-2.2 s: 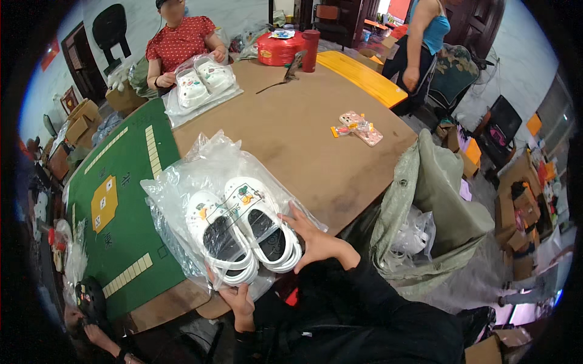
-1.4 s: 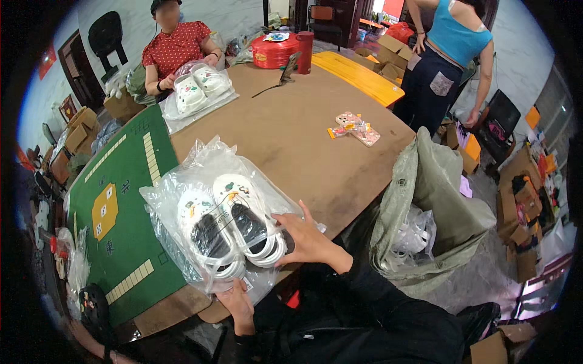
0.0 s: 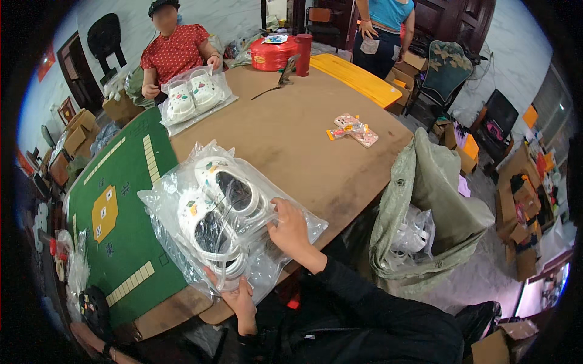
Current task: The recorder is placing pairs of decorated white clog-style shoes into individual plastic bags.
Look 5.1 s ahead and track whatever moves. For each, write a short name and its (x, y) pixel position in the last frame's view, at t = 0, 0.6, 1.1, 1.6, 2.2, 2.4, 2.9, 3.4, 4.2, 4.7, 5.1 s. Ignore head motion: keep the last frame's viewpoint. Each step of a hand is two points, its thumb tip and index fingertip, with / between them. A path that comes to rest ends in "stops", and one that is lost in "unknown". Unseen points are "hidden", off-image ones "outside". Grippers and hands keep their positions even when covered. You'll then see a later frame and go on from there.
white clog with charms: (210, 232) (207, 233) (207, 233) (193, 220) (191, 214) stops
left hand: (244, 279)/(207, 268) (240, 276)/(210, 269) (237, 277)/(212, 268) (237, 278)/(218, 271) (234, 278)/(224, 273) (236, 279)/(220, 272) (238, 279)/(206, 269) (235, 276)/(211, 270) (234, 276)/(216, 271) stops
right hand: (268, 223)/(274, 202) (244, 273)/(253, 273) (234, 274)/(240, 273) (221, 285)/(220, 265) (225, 281)/(228, 268) (231, 272)/(232, 264) (260, 230)/(270, 212) (256, 231)/(267, 220) (254, 234)/(263, 228) (247, 230)/(259, 230) (252, 234)/(262, 233)

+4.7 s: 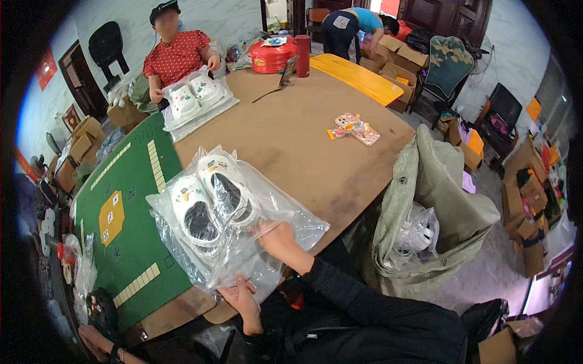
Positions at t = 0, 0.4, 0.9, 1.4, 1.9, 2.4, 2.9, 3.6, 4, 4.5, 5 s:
white clog with charms: (195, 216) (195, 216) (195, 216) (195, 216) (192, 212) (194, 213) (194, 213) (194, 224) (194, 228) stops
white clog with charms: (226, 191) (226, 189) (226, 190) (226, 190) (226, 190) (226, 190) (226, 190) (231, 205) (233, 210) (234, 209) (237, 209)
clear plastic shoe bag: (223, 219) (223, 219) (223, 218) (222, 218) (220, 217) (222, 216) (222, 218) (225, 226) (229, 232) stops
left hand: (240, 277)/(220, 271) (240, 277)/(221, 271) (240, 277)/(220, 272) (239, 277)/(217, 272) (237, 277)/(218, 271) (231, 279)/(219, 270) (230, 281)/(218, 272) (230, 279)/(212, 274) (226, 283)/(217, 276) (242, 279)/(231, 269) (244, 275)/(251, 268)
right hand: (251, 231)/(263, 230) (255, 235)/(266, 233) (244, 267)/(244, 257) (232, 274)/(234, 267) (230, 278)/(228, 266) (247, 290)/(227, 268) (247, 283)/(227, 271) (241, 278)/(230, 268) (260, 286)/(253, 274) (299, 242)/(299, 232) (295, 253)/(293, 244)

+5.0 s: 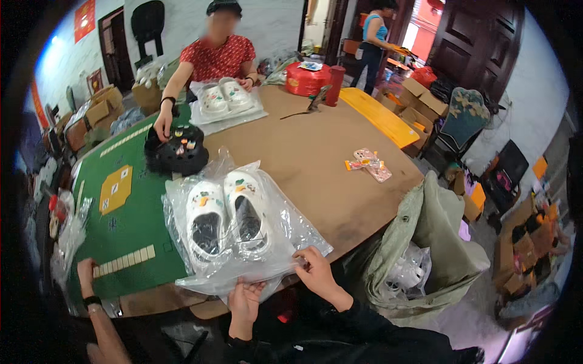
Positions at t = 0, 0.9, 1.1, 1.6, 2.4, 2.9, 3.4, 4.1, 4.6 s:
white clog with charms: (206, 223) (202, 219) (202, 218) (201, 222) (201, 222) (200, 220) (201, 222) (212, 233) (212, 232)
clear plastic shoe bag: (234, 233) (223, 236) (222, 234) (221, 233) (222, 234) (222, 233) (225, 233) (240, 233) (239, 234)
left hand: (240, 278)/(247, 273) (229, 286)/(237, 273) (240, 288)/(237, 273) (269, 294)/(260, 279) (269, 294)/(266, 286) (262, 294)/(261, 282) (244, 289)/(242, 279) (262, 284)/(264, 280) (259, 284)/(267, 280)
right hand: (296, 266)/(295, 258) (270, 295)/(268, 291) (262, 294)/(260, 290) (266, 284)/(263, 280) (263, 291)/(256, 286) (264, 290)/(257, 285) (278, 286)/(273, 279) (310, 248)/(308, 234) (273, 291)/(263, 278)

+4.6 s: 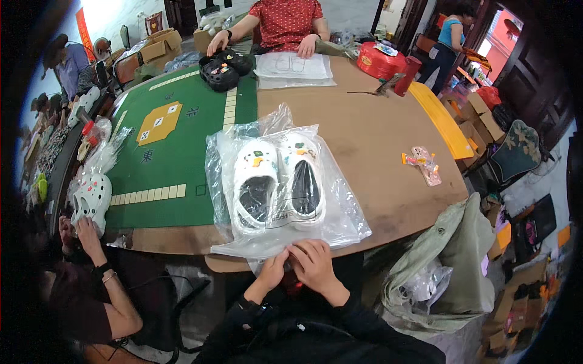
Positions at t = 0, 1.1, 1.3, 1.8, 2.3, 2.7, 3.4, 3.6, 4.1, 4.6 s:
white clog with charms: (255, 186) (257, 185) (257, 187) (265, 188) (271, 186) (255, 186) stops
white clog with charms: (302, 179) (303, 178) (301, 178) (309, 178) (314, 178) (302, 177) stops
clear plastic shoe bag: (281, 195) (285, 194) (283, 196) (288, 197) (294, 196) (286, 196) stops
left hand: (285, 251)/(293, 248) (284, 252)/(283, 242) (285, 253)/(286, 245) (298, 250)/(300, 242) (299, 251)/(300, 244) (295, 257)/(290, 248) (288, 253)/(287, 247) stops
right hand: (297, 262)/(293, 246) (311, 256)/(307, 252) (313, 254)/(311, 253) (349, 235)/(352, 233) (356, 230)/(359, 221) (339, 239)/(336, 234) (333, 242)/(335, 237) (331, 241)/(334, 238) (338, 246)/(334, 239) (336, 247)/(333, 241)

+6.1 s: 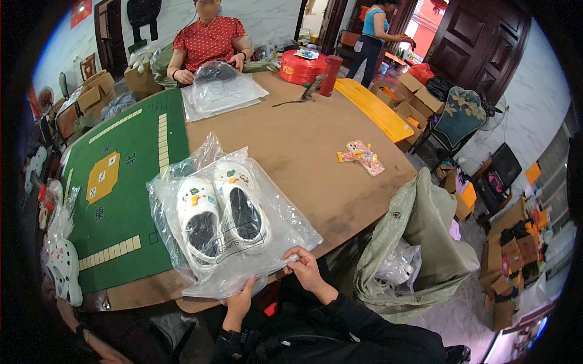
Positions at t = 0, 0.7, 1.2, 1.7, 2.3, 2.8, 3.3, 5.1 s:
white clog with charms: (200, 223) (216, 218) (212, 220) (206, 223) (205, 223) (206, 224) (207, 228) (206, 230)
white clog with charms: (240, 206) (257, 197) (253, 200) (247, 207) (245, 206) (245, 206) (240, 207) (241, 210)
left hand: (252, 279)/(249, 272) (264, 271)/(266, 263) (257, 274)/(262, 266) (249, 277)/(252, 271) (257, 283)/(254, 272) (258, 276)/(254, 265) (260, 287)/(255, 274) unknown
right hand: (288, 265)/(285, 258) (286, 270)/(291, 253) (263, 284)/(256, 277) (257, 293)/(249, 276) (230, 286)/(218, 265) (225, 277)/(217, 260) (230, 266)/(227, 259) (221, 308)/(215, 301)

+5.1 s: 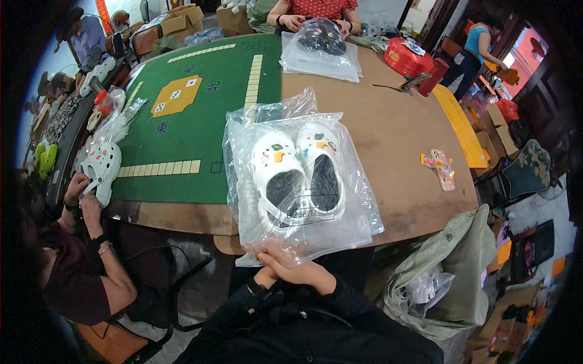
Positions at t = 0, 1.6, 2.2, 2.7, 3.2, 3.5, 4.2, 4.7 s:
right hand: (261, 260)/(256, 250) (285, 234)/(296, 227) (286, 238)/(299, 230) (287, 236)/(295, 229) (286, 235)/(290, 220) (285, 240)/(287, 226) (277, 239)/(283, 231) (288, 238)/(294, 224)

